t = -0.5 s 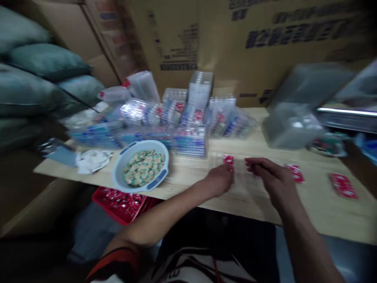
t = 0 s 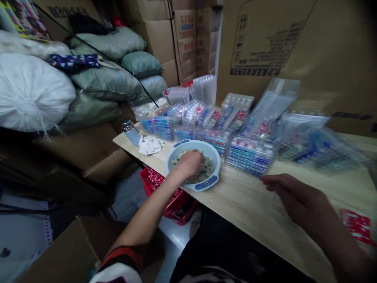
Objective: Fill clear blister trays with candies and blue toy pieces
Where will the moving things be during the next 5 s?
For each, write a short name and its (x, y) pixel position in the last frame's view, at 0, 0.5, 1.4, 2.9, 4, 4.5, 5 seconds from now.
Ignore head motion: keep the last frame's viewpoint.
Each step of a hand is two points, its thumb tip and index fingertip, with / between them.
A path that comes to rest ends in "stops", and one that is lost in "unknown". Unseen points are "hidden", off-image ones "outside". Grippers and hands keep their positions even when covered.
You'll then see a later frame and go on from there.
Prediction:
green and cream candy packet: hidden (192, 158) (192, 154) (192, 154) (192, 153) (192, 154) (188, 150)
left hand: (202, 167)/(205, 166) (194, 164)/(192, 161) (192, 155)/(191, 157) (192, 156)/(190, 151) (189, 153)/(189, 150) (191, 155)/(191, 150) (188, 151)/(187, 146)
right hand: (274, 186)/(262, 180) (196, 161)/(193, 155) (194, 157)/(193, 155) (195, 157)/(194, 155) (199, 151)/(199, 154) (196, 154)/(194, 156) (196, 159)/(189, 150)

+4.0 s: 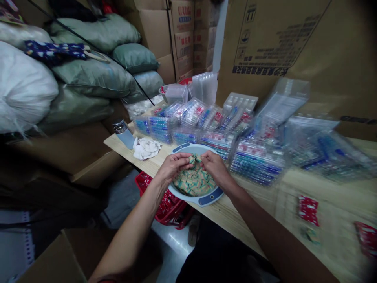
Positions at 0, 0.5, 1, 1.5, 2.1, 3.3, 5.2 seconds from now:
green and cream candy packet: (194, 160) (194, 161) (189, 157) (194, 154) (274, 172) hidden outside
left hand: (191, 160)/(190, 156) (194, 163)/(193, 156) (190, 158)/(188, 151) (188, 156)/(192, 148) (261, 171)/(264, 166) outside (201, 164)/(201, 164)
right hand: (202, 157)/(201, 160) (199, 161)/(196, 162) (198, 166)/(190, 156) (204, 165)/(194, 149) (268, 183)/(264, 160) unknown

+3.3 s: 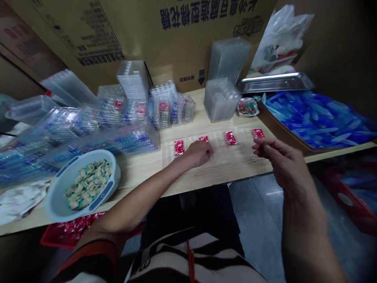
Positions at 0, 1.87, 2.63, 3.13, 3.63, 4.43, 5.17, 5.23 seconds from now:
left hand: (205, 157)/(213, 156) (85, 179)/(90, 178) (207, 150)/(211, 150) (134, 173)/(143, 170) (84, 191)/(88, 184) (75, 176)/(78, 174) (65, 177)/(70, 175) (63, 177)/(69, 174)
right hand: (261, 145)/(256, 141) (223, 155)/(218, 151) (246, 160)/(238, 154) unknown

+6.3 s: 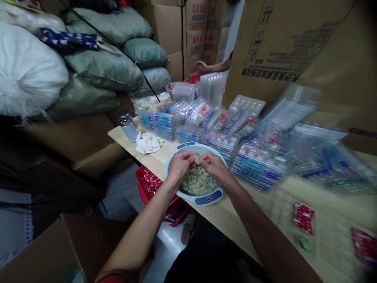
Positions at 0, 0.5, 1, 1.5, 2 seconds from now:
green and cream candy packet: (197, 160) (202, 155) outside outside outside
left hand: (198, 155)/(198, 154) (202, 156)/(199, 150) outside outside outside
right hand: (200, 159)/(201, 162) (218, 157)/(217, 154) outside outside outside

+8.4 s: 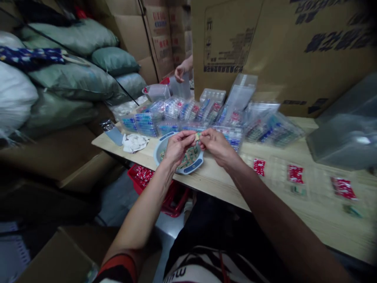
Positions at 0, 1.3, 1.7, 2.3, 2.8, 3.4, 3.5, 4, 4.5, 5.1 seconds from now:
green and cream candy packet: (197, 137) outside outside outside outside outside outside outside outside outside
right hand: (196, 138)/(199, 138) outside outside outside outside outside outside outside outside outside

